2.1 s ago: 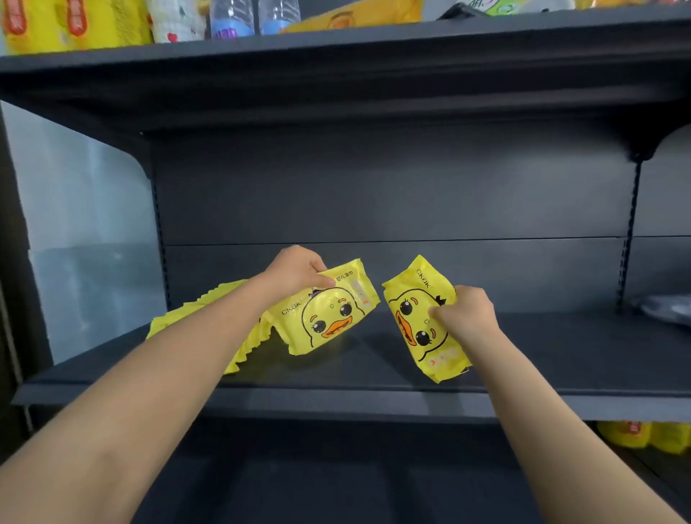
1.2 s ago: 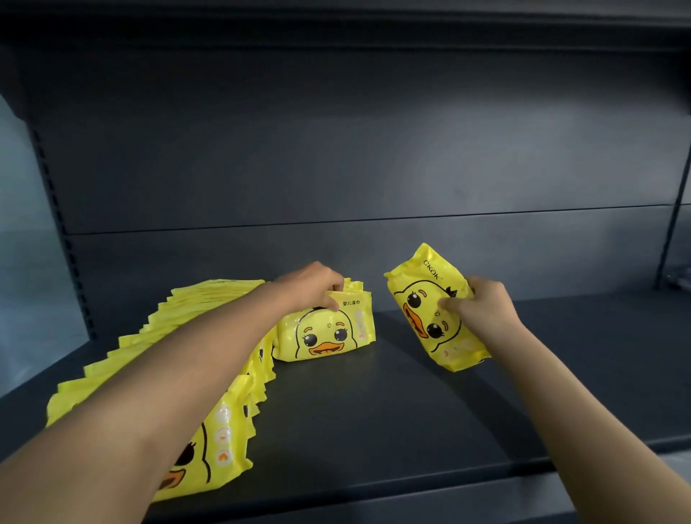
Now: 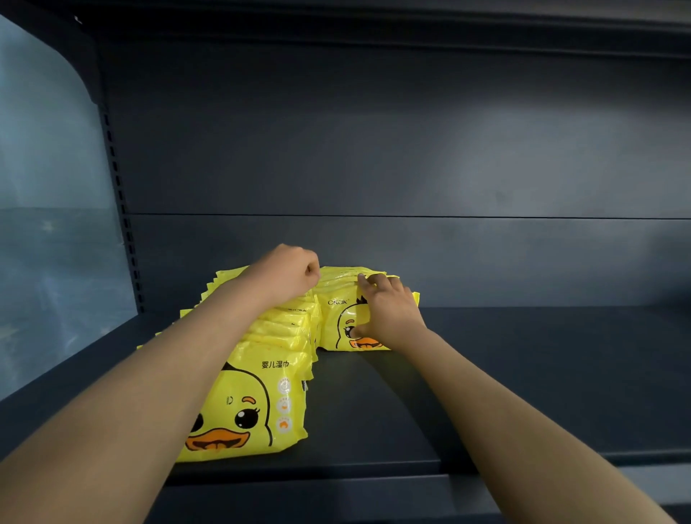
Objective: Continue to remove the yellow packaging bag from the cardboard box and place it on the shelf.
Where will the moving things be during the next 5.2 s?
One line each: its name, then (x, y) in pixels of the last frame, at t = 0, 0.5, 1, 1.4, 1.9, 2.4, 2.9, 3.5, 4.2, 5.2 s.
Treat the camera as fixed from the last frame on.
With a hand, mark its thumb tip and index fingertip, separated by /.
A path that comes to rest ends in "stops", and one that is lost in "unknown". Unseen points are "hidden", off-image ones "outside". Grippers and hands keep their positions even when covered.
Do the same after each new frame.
yellow duck wipes pack: (356, 322) (370, 325) (380, 323) stops
left hand: (314, 269)/(317, 275) (344, 277)/(338, 273) (497, 363)/(463, 332) outside outside outside outside outside outside outside
right hand: (347, 328)/(359, 268) (391, 318)/(398, 289) (637, 360)/(612, 313) outside outside outside outside outside outside outside

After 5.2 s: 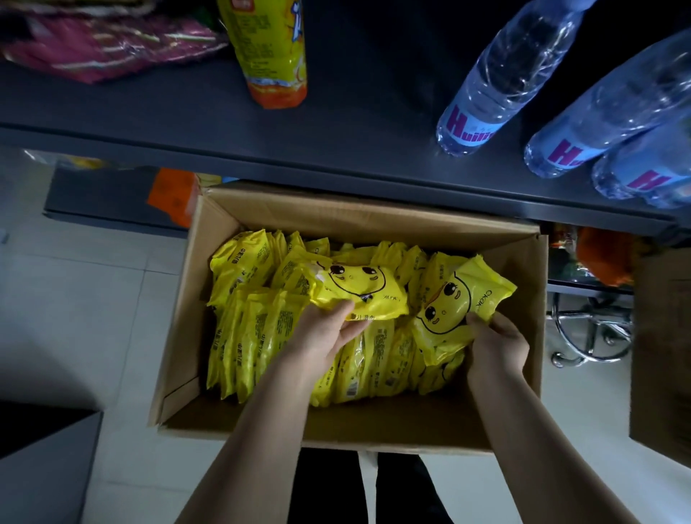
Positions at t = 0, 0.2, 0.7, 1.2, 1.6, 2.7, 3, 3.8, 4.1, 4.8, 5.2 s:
yellow duck wipes pack: (354, 288) (323, 309) (305, 282) (274, 239) hidden hidden hidden hidden hidden hidden hidden
yellow duck wipes pack: (459, 306) (447, 306) (447, 305) outside hidden hidden hidden hidden hidden hidden hidden
left hand: (352, 305)/(350, 307) (316, 328)/(312, 330) (290, 298)/(289, 302) (137, 220)/(167, 229) unknown
right hand: (467, 313)/(474, 301) (456, 313)/(460, 302) (463, 299)/(466, 299) outside unknown

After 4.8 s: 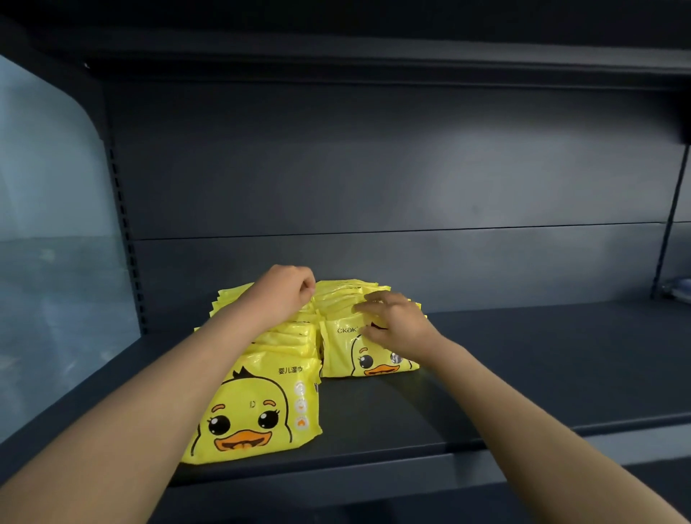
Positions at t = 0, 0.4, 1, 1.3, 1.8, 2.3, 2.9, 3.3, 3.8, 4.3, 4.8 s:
left hand: (310, 283)/(313, 285) (315, 286)/(319, 286) (350, 293)/(349, 287) (393, 302)/(383, 290) (660, 390)/(605, 355) outside outside outside outside outside outside
right hand: (358, 333)/(354, 301) (359, 351)/(363, 292) (385, 332)/(390, 296) (486, 332)/(486, 306) outside outside outside outside outside outside outside

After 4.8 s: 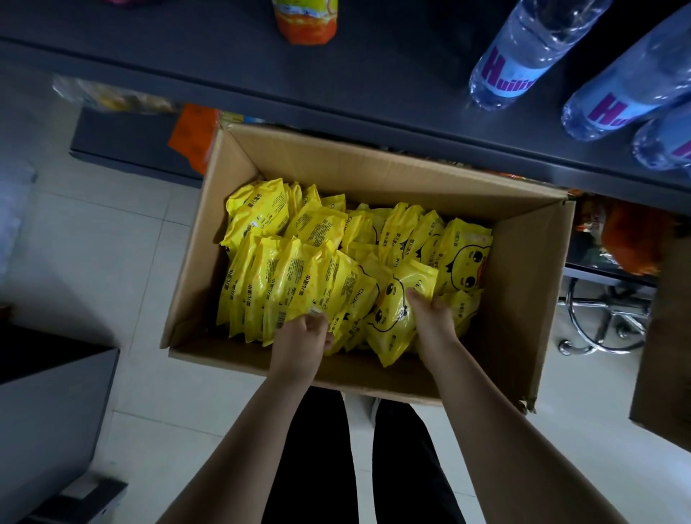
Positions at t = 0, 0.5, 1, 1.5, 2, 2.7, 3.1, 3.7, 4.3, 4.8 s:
yellow duck wipes pack: (399, 310) (408, 311) (419, 303) (466, 272) hidden hidden hidden hidden hidden hidden
yellow duck wipes pack: (337, 292) (337, 292) (335, 295) (327, 276) hidden hidden hidden hidden hidden hidden
left hand: (324, 312)/(332, 332) (288, 271)/(335, 303) (333, 291)/(345, 302) (325, 295)/(307, 278) unknown
right hand: (402, 284)/(414, 294) (419, 286)/(429, 297) (431, 280)/(443, 291) (491, 240)/(487, 250) unknown

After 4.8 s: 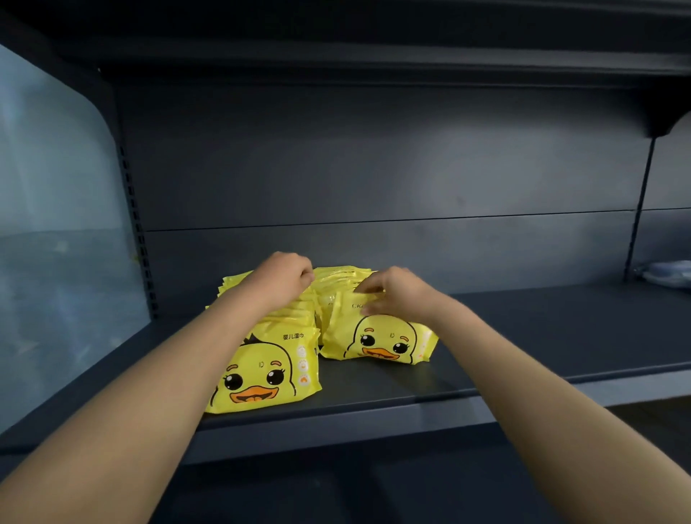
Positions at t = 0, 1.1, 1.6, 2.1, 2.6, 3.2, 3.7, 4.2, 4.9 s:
left hand: (310, 269)/(310, 276) (391, 280)/(385, 283) (580, 374)/(545, 357) outside outside outside outside outside outside
right hand: (359, 312)/(351, 293) (498, 308)/(485, 280) outside/(683, 352) outside outside outside outside outside outside

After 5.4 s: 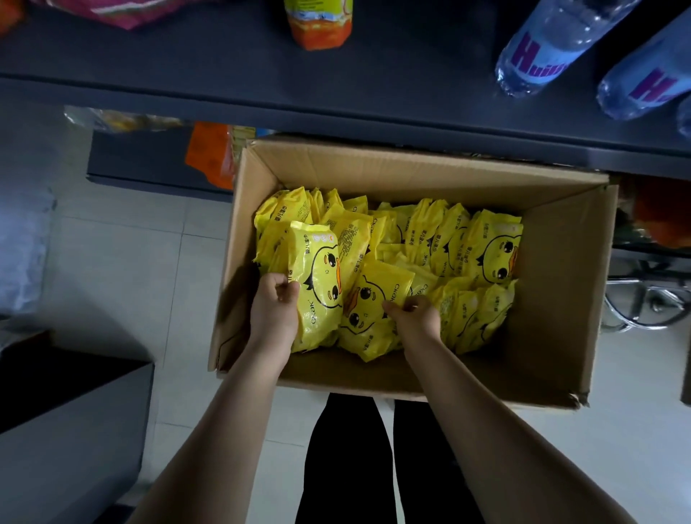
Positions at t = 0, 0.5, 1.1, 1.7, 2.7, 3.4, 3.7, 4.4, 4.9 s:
yellow duck wipes pack: (315, 283) (326, 200) hidden hidden hidden hidden hidden hidden hidden
yellow duck wipes pack: (374, 308) (457, 259) hidden hidden hidden hidden hidden hidden hidden
left hand: (292, 277)/(285, 273) (249, 193)/(260, 188) unknown
right hand: (386, 300)/(403, 299) (476, 252)/(491, 247) unknown

